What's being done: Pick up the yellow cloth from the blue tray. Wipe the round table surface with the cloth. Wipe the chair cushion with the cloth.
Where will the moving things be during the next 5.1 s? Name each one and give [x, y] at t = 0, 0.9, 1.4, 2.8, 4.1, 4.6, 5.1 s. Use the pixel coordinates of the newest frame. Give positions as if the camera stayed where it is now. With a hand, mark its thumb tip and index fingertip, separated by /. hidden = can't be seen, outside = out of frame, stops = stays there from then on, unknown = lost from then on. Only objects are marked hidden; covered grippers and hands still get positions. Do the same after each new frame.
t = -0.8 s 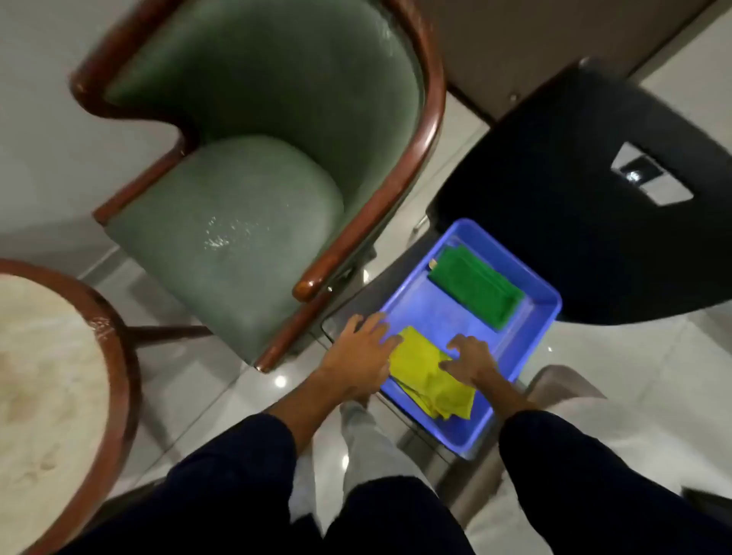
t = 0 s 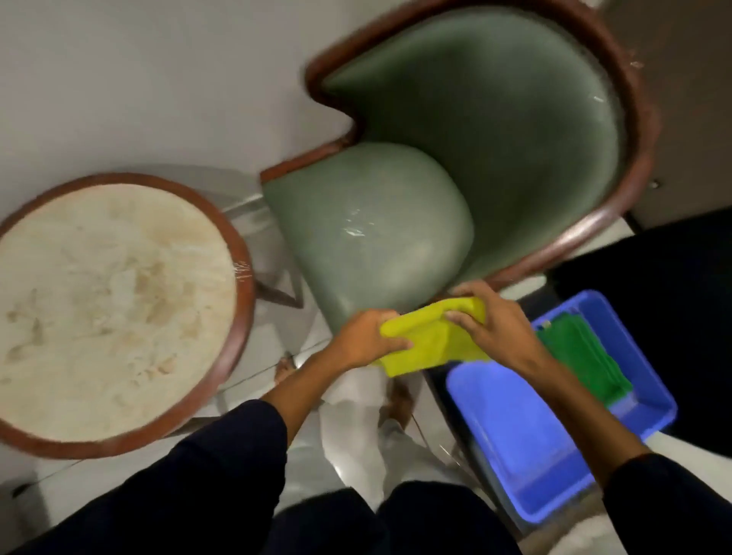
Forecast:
yellow cloth: [432, 336] [222, 241] [240, 255] [378, 244] [362, 223] [432, 207] [411, 297]
left hand: [412, 346]/[397, 341] [132, 297]/[112, 281] [124, 296]/[110, 279] [316, 214]/[314, 199] [321, 203]/[320, 185] [317, 201]/[320, 182] [321, 220]/[322, 203]
right hand: [446, 316]/[456, 294] [186, 233]/[220, 214] [212, 252]/[222, 223] [355, 231]/[392, 231] [358, 226]/[370, 209] [411, 192]/[424, 185] [396, 285]/[411, 268]

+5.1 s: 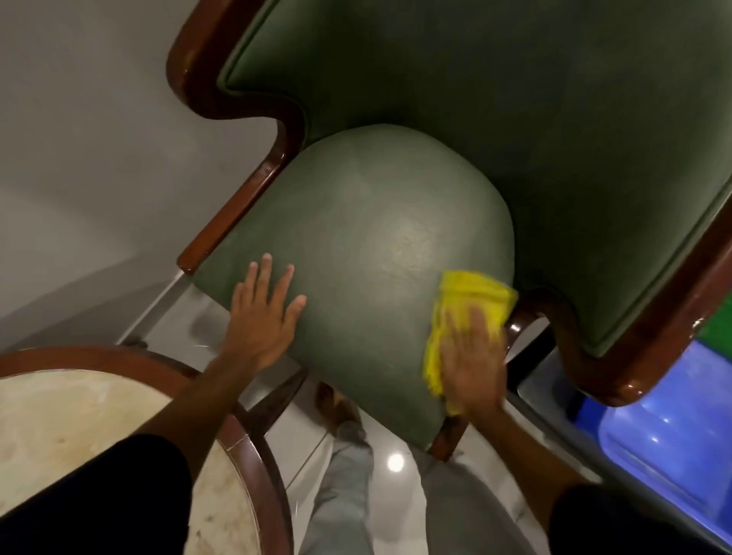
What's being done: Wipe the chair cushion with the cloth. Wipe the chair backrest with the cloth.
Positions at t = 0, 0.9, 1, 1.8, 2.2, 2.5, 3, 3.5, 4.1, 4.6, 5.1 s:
yellow cloth: [467, 334] [427, 332] [467, 288] outside outside outside outside outside outside outside outside
left hand: [298, 297]/[284, 266] [418, 333]/[405, 325] [454, 288]/[445, 278] outside outside outside outside outside [394, 6]/outside outside/[692, 47] outside
right hand: [446, 334]/[455, 301] [453, 332]/[462, 317] [509, 276]/[527, 248] outside outside outside [696, 26]/outside outside outside outside outside

